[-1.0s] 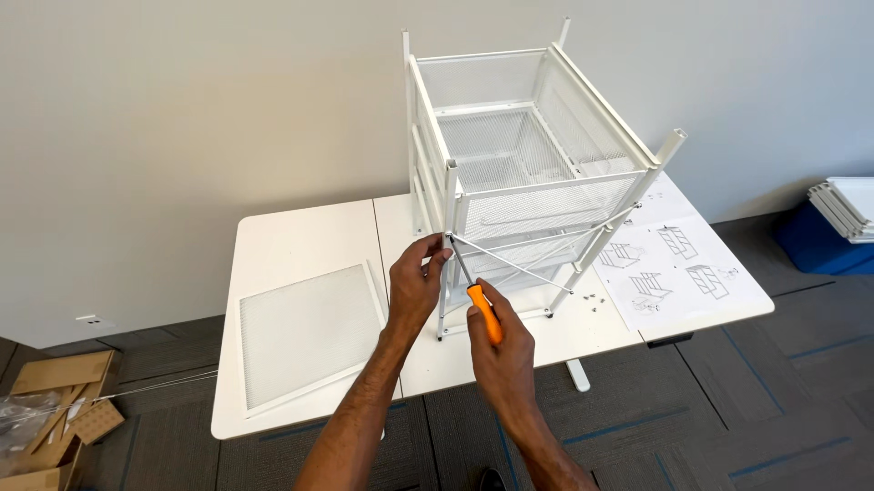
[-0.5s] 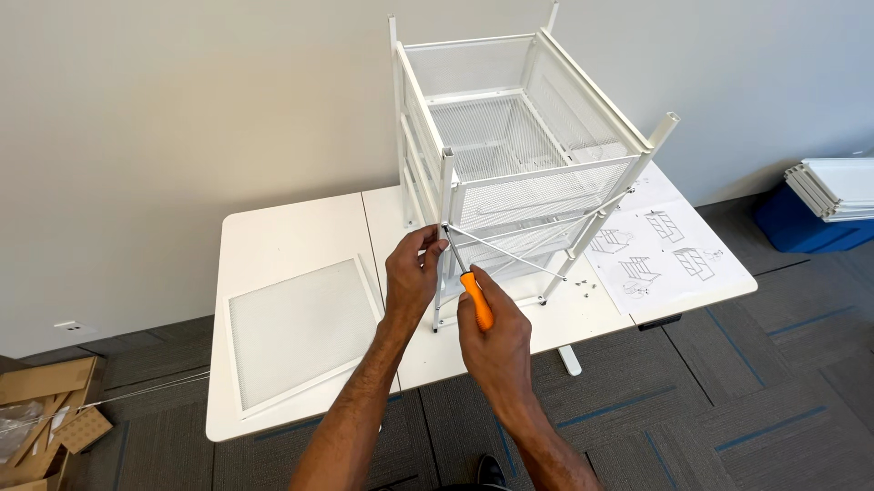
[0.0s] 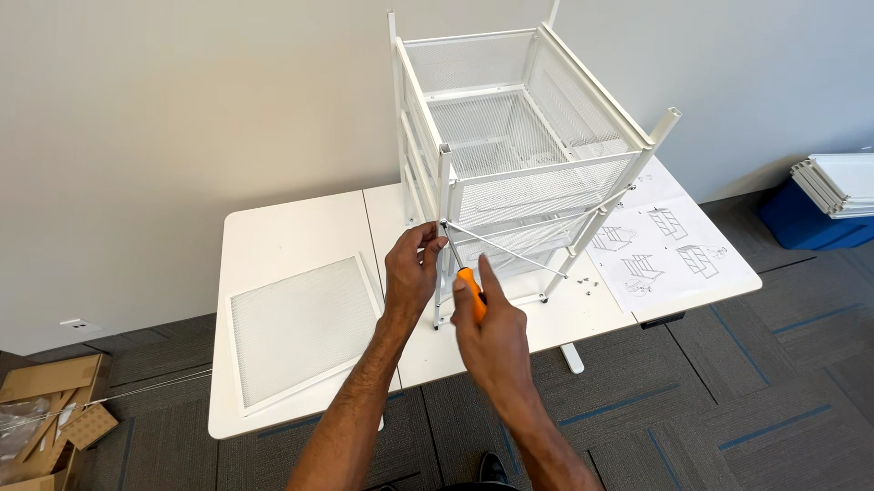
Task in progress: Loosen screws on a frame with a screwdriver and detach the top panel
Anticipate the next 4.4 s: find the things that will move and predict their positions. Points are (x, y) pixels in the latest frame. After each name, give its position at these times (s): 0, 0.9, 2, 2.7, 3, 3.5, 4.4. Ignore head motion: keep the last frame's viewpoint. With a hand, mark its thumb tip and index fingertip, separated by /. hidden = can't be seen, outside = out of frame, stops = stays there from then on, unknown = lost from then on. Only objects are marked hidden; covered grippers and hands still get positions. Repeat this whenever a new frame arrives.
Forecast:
right hand: (455, 285)/(477, 263) (471, 294)/(493, 257) (461, 295)/(481, 258) (463, 296)/(461, 267) (463, 293)/(475, 262) (475, 298)/(464, 274) (474, 297)/(473, 268)

